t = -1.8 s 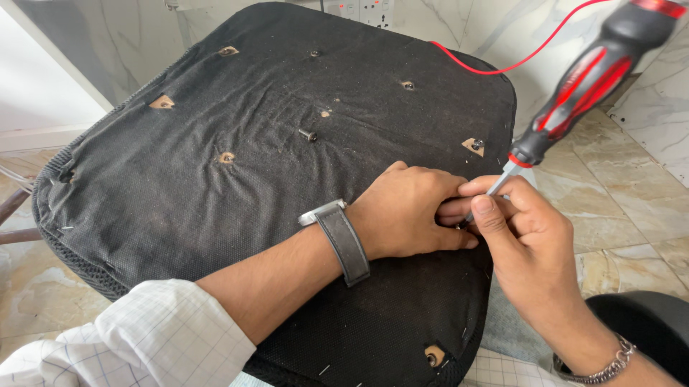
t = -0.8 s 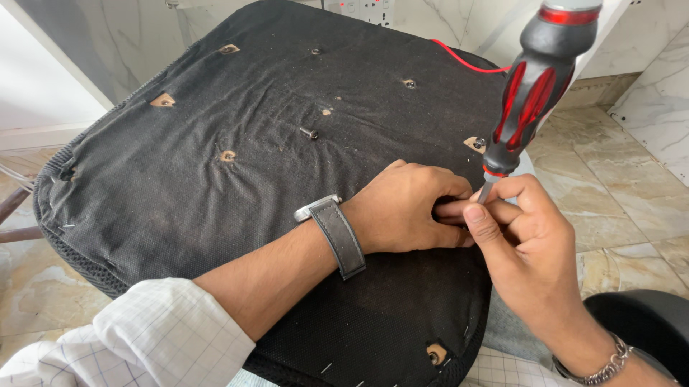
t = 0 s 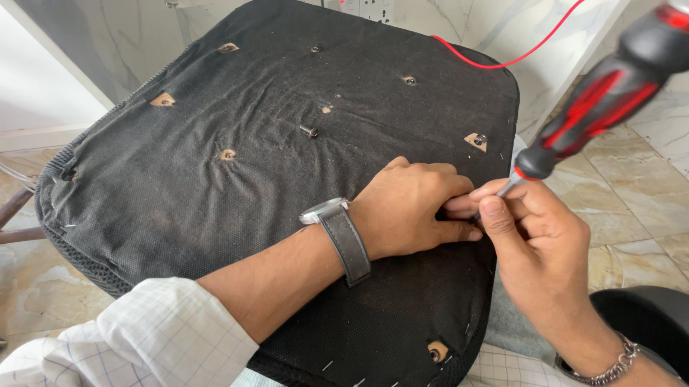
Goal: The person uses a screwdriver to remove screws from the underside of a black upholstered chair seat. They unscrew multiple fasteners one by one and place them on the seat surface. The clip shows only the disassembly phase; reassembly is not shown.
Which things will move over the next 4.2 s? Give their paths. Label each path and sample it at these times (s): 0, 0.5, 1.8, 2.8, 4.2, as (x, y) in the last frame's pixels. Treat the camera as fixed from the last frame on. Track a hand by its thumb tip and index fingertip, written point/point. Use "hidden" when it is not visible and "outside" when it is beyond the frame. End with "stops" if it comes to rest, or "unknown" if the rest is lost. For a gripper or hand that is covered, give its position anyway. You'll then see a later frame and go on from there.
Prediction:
red and black screwdriver: (566, 129) (552, 130) (502, 140) (554, 125) (541, 117)
right hand: (486, 198)/(475, 197) (477, 202)/(480, 199) (467, 210)/(467, 208) (486, 202)/(480, 206) (481, 201)/(475, 204)

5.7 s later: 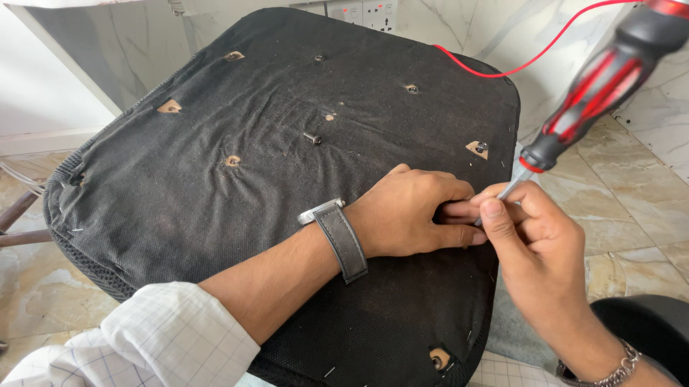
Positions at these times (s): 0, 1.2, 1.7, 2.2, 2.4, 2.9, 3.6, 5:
red and black screwdriver: (568, 121) (580, 135) (583, 141) (558, 126) (558, 127) (525, 119) (505, 125) (512, 125)
left hand: (482, 241)/(451, 223) (480, 243)/(453, 223) (481, 244)/(452, 225) (483, 249)/(454, 226) (485, 247)/(455, 224) (484, 243)/(454, 222) (479, 242)/(455, 218) (471, 235)/(465, 215)
right hand: (488, 203)/(474, 204) (485, 204)/(505, 183) (487, 205)/(486, 197) (485, 206)/(488, 205) (483, 204)/(473, 203) (477, 208)/(469, 204) (472, 211)/(471, 210) (472, 205)/(466, 202)

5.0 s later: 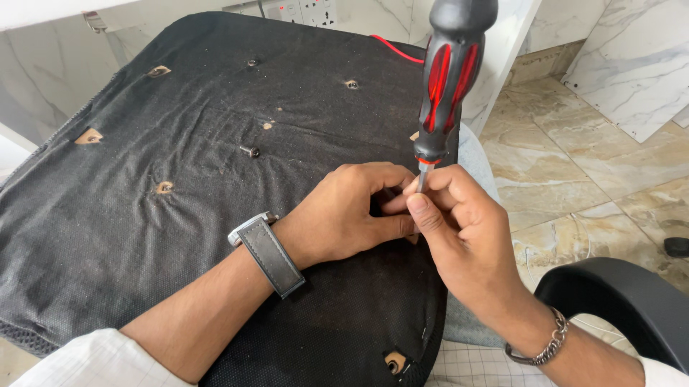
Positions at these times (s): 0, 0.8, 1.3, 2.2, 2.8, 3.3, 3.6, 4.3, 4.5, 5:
red and black screwdriver: (440, 111) (459, 99) (471, 114) (461, 120) (477, 120) (487, 122) (474, 114) (456, 112) (458, 119) (405, 122)
left hand: (417, 228)/(410, 208) (421, 232)/(410, 208) (417, 231)/(406, 208) (411, 233)/(397, 216) (422, 230)/(406, 218) (420, 233)/(399, 216) (416, 233)/(405, 214) (416, 235)/(399, 217) (415, 237)/(398, 218) (412, 233)/(402, 209)
right hand: (413, 198)/(408, 195) (417, 192)/(427, 183) (416, 196)/(410, 198) (411, 201)/(411, 193) (418, 193)/(418, 187) (420, 192)/(423, 193) (418, 196)/(416, 188) (412, 200)/(411, 192) (412, 198)/(423, 198) (403, 199)/(405, 195)

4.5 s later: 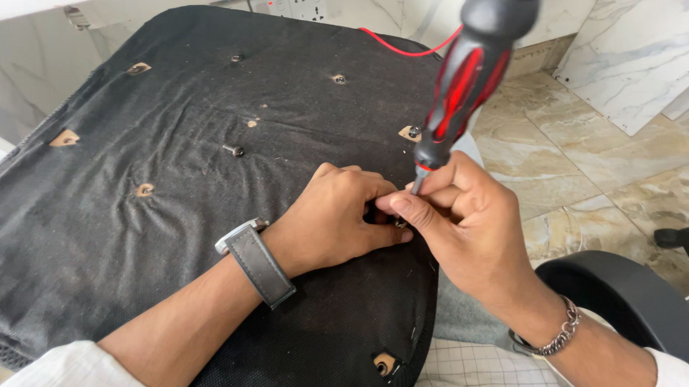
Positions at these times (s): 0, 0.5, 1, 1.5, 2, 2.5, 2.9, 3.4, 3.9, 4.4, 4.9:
red and black screwdriver: (448, 116) (394, 120) (362, 157) (446, 107) (437, 101) (438, 111) (404, 118) (419, 130) (409, 111) (434, 120) (424, 114)
left hand: (407, 237)/(389, 218) (404, 233)/(392, 208) (398, 227)/(390, 204) (412, 230)/(398, 204) (412, 234)/(398, 207) (408, 230)/(400, 204) (408, 229)/(403, 200) (407, 228)/(402, 206) (412, 233)/(392, 218) stops
right hand: (403, 198)/(414, 197) (393, 199)/(395, 194) (389, 206)/(391, 205) (417, 184)/(402, 183) (407, 185)/(415, 186) (404, 192)/(409, 183) (406, 191)/(403, 194) (402, 196)/(392, 195) (407, 188)/(406, 183) (401, 195)/(410, 190) (405, 194)/(408, 187)

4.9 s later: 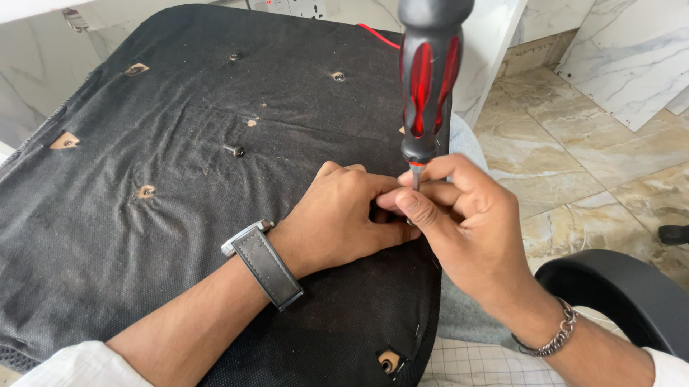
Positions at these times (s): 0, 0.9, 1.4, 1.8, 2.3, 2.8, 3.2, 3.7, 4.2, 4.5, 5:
red and black screwdriver: (424, 113) (402, 114) (441, 104) (436, 115) (456, 113) (452, 120) (452, 104) (449, 104) (434, 110) (455, 101) (520, 87)
right hand: (406, 194)/(409, 186) (405, 194)/(401, 189) (417, 184)/(399, 192) (405, 194)/(402, 190) (416, 187)/(405, 186) (408, 190)/(411, 187) (411, 189)/(422, 190) (410, 191)/(418, 191) (409, 191)/(400, 188) (411, 184)/(403, 179) (445, 147)/(436, 135)

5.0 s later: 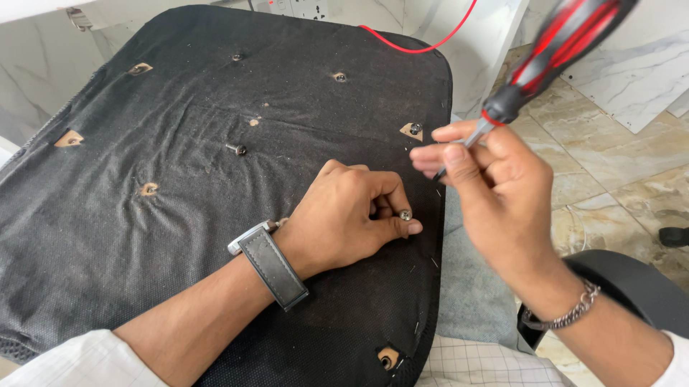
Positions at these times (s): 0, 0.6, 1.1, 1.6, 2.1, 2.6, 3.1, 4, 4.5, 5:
red and black screwdriver: (524, 85) (499, 90) (517, 87) (487, 92) (474, 94) (460, 104) (442, 99) (487, 95) (542, 63) (489, 25)
dark metal screw: (405, 215) (412, 216) (410, 213) (412, 216) (408, 214) (410, 216) (418, 215) (412, 217) (338, 141) hidden
left hand: (420, 232)/(398, 220) (424, 231)/(395, 220) (421, 226)/(390, 220) (414, 234)/(399, 222) (417, 231)/(384, 220) (417, 234)/(391, 219) (417, 232)/(396, 218) (418, 234)/(391, 219) (346, 152)/(323, 158) (366, 146)/(340, 119)
right hand: (449, 144)/(440, 133) (436, 142)/(426, 141) (430, 160)/(429, 152) (416, 174)/(413, 166) (412, 180)/(410, 167) (412, 185)/(419, 187) (416, 184)/(426, 182) (433, 173)/(418, 181) (471, 120)/(463, 120) (444, 78)/(442, 80)

